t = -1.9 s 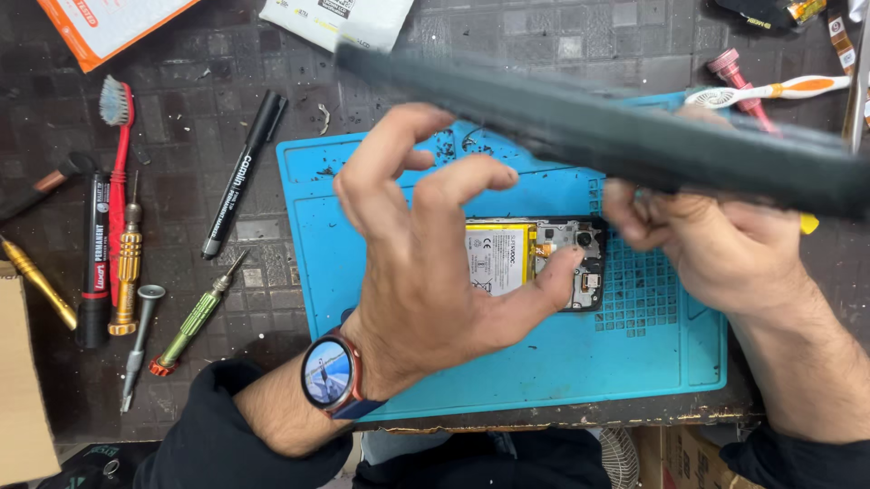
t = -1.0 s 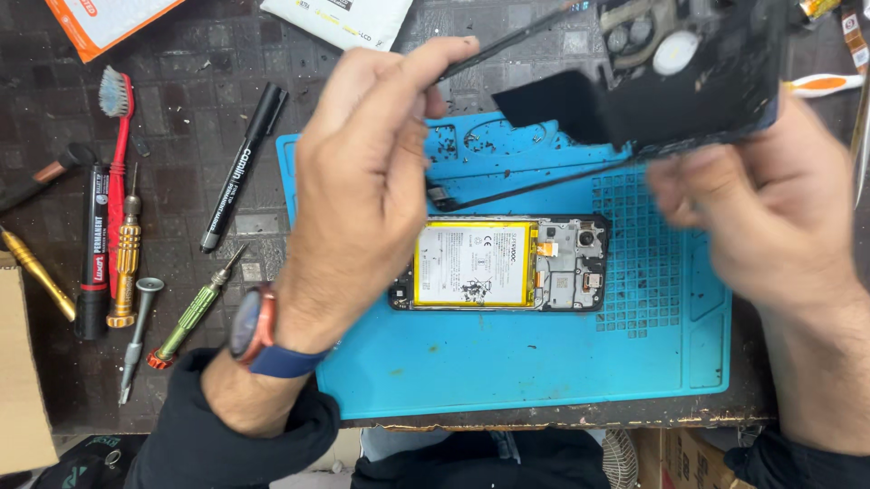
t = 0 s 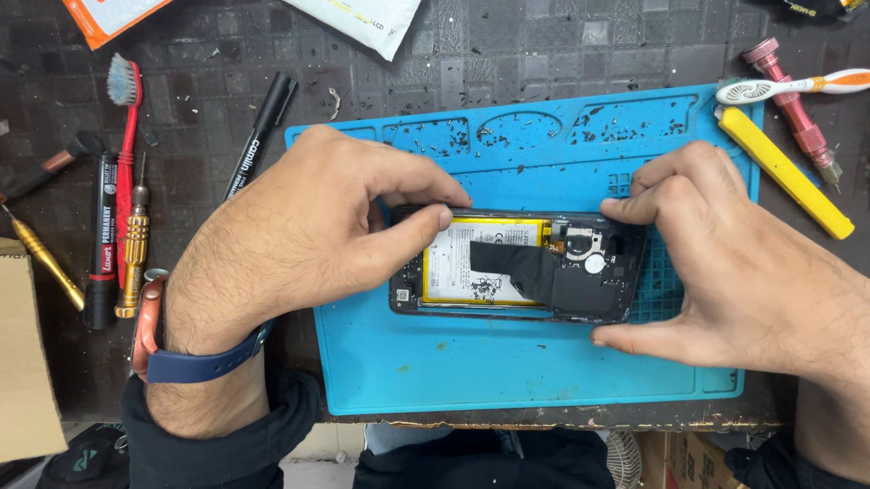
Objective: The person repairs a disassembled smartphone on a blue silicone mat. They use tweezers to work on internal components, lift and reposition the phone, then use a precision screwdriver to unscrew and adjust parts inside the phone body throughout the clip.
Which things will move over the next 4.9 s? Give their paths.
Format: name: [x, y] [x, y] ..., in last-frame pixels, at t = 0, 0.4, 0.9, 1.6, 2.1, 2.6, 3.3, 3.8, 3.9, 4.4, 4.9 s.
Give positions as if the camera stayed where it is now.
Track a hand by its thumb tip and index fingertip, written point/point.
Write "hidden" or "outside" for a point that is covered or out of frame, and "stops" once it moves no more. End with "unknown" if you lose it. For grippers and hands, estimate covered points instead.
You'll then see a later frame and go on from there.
opened smartphone with yellow-edged battery: [503, 264] [503, 264] [503, 264] [503, 264] [503, 264] [503, 264] [505, 248] [514, 250] [517, 247] [545, 221] [549, 208]
black phone midframe: [517, 265] [520, 259] [512, 256] [510, 254] [510, 251] [508, 250] [508, 246] [523, 249] [525, 244] [556, 209] [555, 194]
left hand: [447, 223]/[462, 196] [449, 220]/[450, 200] [436, 213]/[437, 194] [453, 322]/[502, 215] [427, 312]/[473, 206] [430, 303]/[470, 198] [431, 310]/[472, 203] [430, 311]/[461, 220] [441, 310]/[462, 215] [526, 251]/[546, 207] [534, 232]/[546, 191]
right hand: [610, 338]/[631, 205] [612, 330]/[624, 200] [606, 330]/[615, 197] [602, 318]/[612, 195] [603, 317]/[613, 195] [599, 316]/[606, 205] [588, 309]/[593, 201] [579, 301]/[578, 209] [583, 296]/[568, 221] [593, 225]/[586, 195] [595, 191]/[587, 181]

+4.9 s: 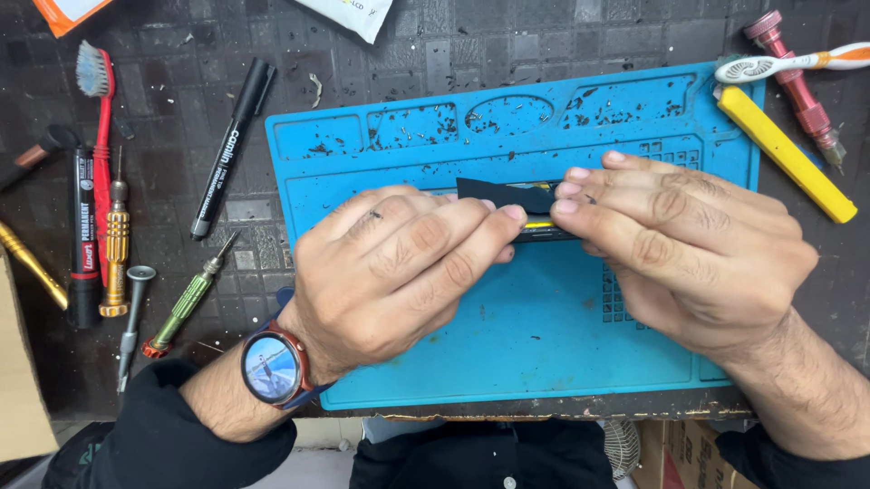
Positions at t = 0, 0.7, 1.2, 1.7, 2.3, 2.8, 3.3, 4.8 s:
opened smartphone with yellow-edged battery: [527, 217] [562, 177] [570, 268] [576, 263] [603, 342] [567, 321] [538, 240] [551, 171]
black phone midframe: [527, 208] [562, 146] [579, 251] [589, 246] [604, 328] [568, 327] [539, 259] hidden
left hand: [507, 246]/[514, 210] [434, 183]/[419, 136] [497, 307]/[514, 305] [524, 349]/[532, 349] [535, 336]/[543, 301] [521, 337]/[533, 229] [490, 280]/[501, 241] [430, 203]/[388, 125]
right hand: [571, 202]/[560, 195] [653, 179]/[663, 158] [568, 330]/[586, 296] [556, 345]/[554, 318] [705, 461]/[719, 340] [673, 347]/[701, 310] [597, 279]/[617, 227] [670, 160]/[663, 126]

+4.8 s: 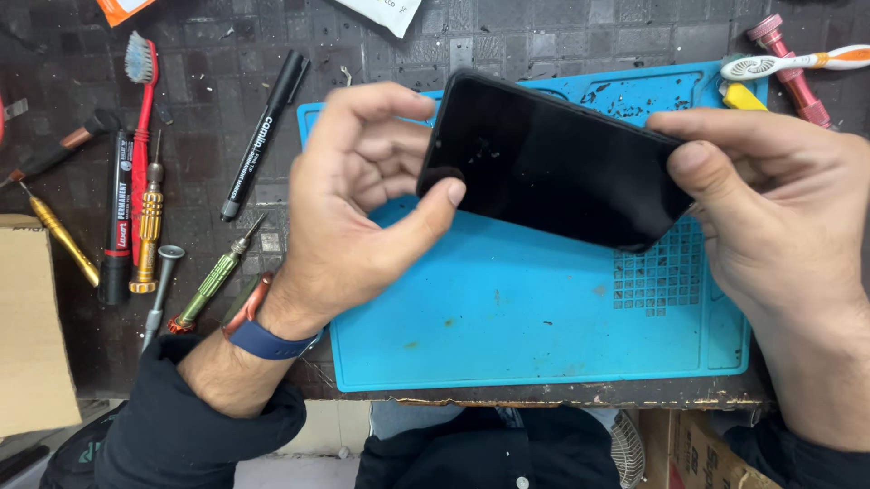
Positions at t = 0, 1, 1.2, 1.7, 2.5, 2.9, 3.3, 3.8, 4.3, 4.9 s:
opened smartphone with yellow-edged battery: [560, 163] [520, 177] [518, 177] [514, 165] [502, 171] [410, 194] [374, 186] [422, 196] [402, 227] [514, 232]
black phone midframe: hidden hidden hidden hidden hidden [410, 189] [377, 175] [424, 186] [401, 213] [537, 231]
left hand: [449, 188]/[416, 117] [447, 169]/[436, 107] [449, 172]/[447, 120] [465, 180]/[479, 127] [443, 154]/[463, 124] [348, 111]/[414, 96] [209, 82]/[439, 74] [335, 88]/[480, 103] [350, 99]/[429, 140] [532, 214]/[546, 160]
right hand: [669, 155]/[663, 126] [584, 258]/[581, 224] [584, 261]/[585, 228] [581, 257]/[591, 222] [608, 274]/[589, 219] [663, 227]/[648, 187] [658, 231]/[651, 203] [666, 220]/[658, 191] [799, 136]/[785, 142] [856, 68]/[864, 76]

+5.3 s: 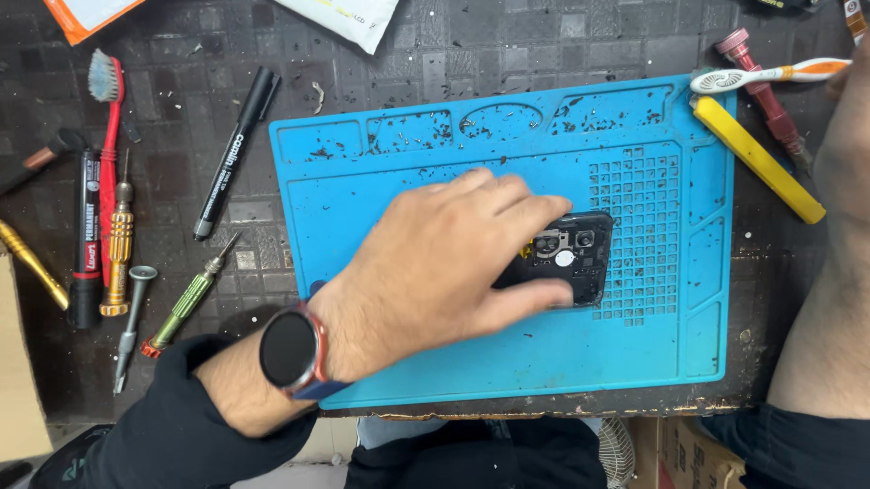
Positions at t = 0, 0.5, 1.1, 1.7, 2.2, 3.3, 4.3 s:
opened smartphone with yellow-edged battery: [506, 265] [488, 270] stops
black phone midframe: [523, 269] [506, 271] stops
pink precision screwdriver: [767, 103] [767, 103] [767, 103] [835, 62] [836, 105] hidden [537, 181]
white and orange toothbrush: [775, 75] [746, 70] [767, 39] [803, 30] [814, 51] [793, 26] [793, 26]
left hand: [563, 301]/[562, 206] [544, 330]/[555, 209] [539, 336]/[545, 212] [536, 332]/[543, 220] [540, 300]/[524, 206] [516, 295]/[499, 210] [522, 319]/[503, 229]
right hand: [818, 83]/[820, 87] [783, 100]/[785, 91] [766, 85]/[789, 50] [816, 81]/[815, 56] [823, 84]/[840, 54] [859, 98]/[828, 81] [565, 210]/[585, 185]

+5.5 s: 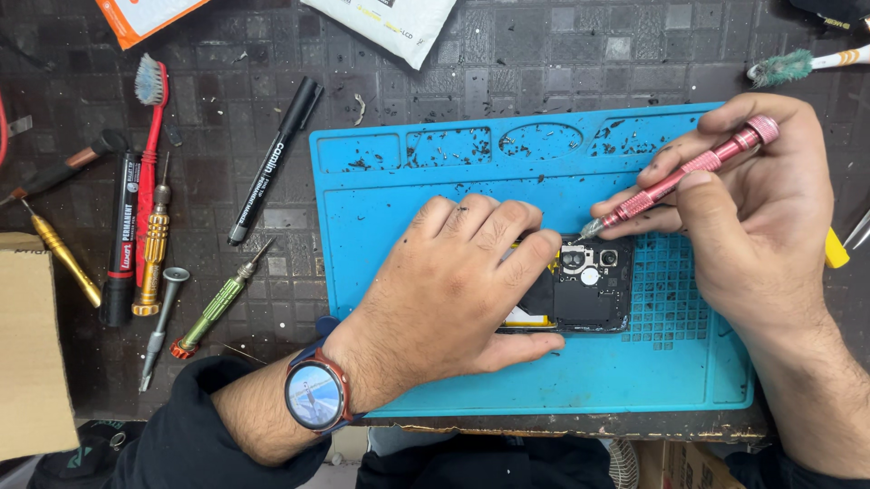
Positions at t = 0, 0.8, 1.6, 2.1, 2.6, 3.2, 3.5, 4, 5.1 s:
pink precision screwdriver: [677, 179] [680, 193] [603, 260] [617, 278] [623, 271] [590, 280] [592, 255] [574, 279] [575, 284]
left hand: [551, 348]/[545, 242] [551, 351]/[546, 243] [539, 361]/[537, 249] [546, 364]/[545, 247] [540, 372]/[536, 252] [523, 365]/[512, 243] [524, 343]/[517, 221] [510, 361]/[504, 234] [459, 366]/[507, 241]
right hand: [689, 166]/[715, 117] [671, 195]/[728, 141] [605, 267]/[640, 255] [599, 282]/[668, 281] [604, 279]/[676, 278] [584, 282]/[632, 293] [568, 252]/[637, 264] [575, 292]/[635, 289] [553, 272]/[590, 299]

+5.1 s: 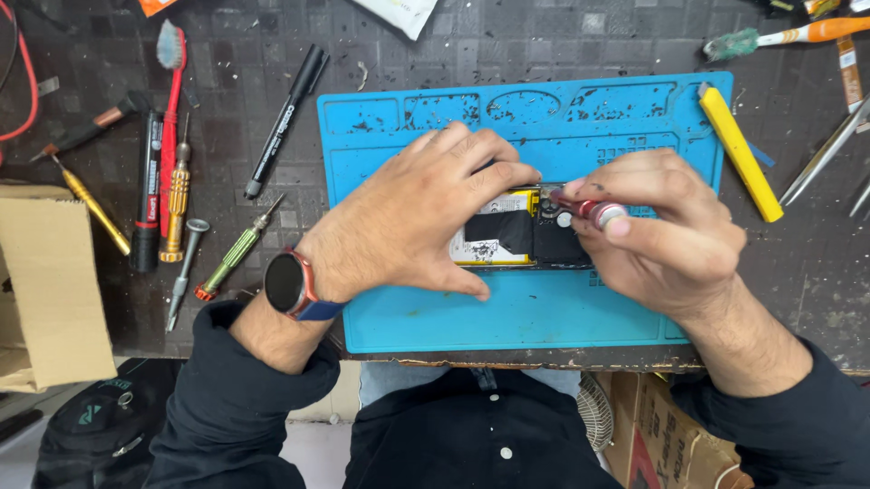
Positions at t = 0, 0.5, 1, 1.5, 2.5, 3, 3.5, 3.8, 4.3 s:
opened smartphone with yellow-edged battery: [500, 228] [500, 228] [516, 216] [529, 183] [515, 177] [514, 177] [511, 183] [510, 193] [504, 199]
black phone midframe: [511, 228] [509, 228] [529, 215] [534, 183] [515, 181] [513, 182] [511, 189] [513, 187] [509, 199]
pink precision screwdriver: [587, 209] [587, 208] [662, 255] [611, 242] [615, 239] [618, 239] [617, 244] [595, 249] [699, 135]
left hand: [480, 291]/[528, 179] [476, 272]/[505, 175] [484, 240]/[502, 188] [503, 197]/[502, 169] [467, 200]/[441, 177] [442, 196]/[407, 170] [436, 215]/[390, 198] [442, 230]/[398, 214] [447, 229]/[434, 223]
right hand: [567, 204]/[601, 217] [567, 207]/[608, 220] [637, 217]/[658, 219] [556, 198]/[559, 178] [567, 184]/[563, 179] [568, 188]/[562, 182] [566, 192]/[559, 188] [563, 209]/[556, 205] [658, 158]/[665, 142]

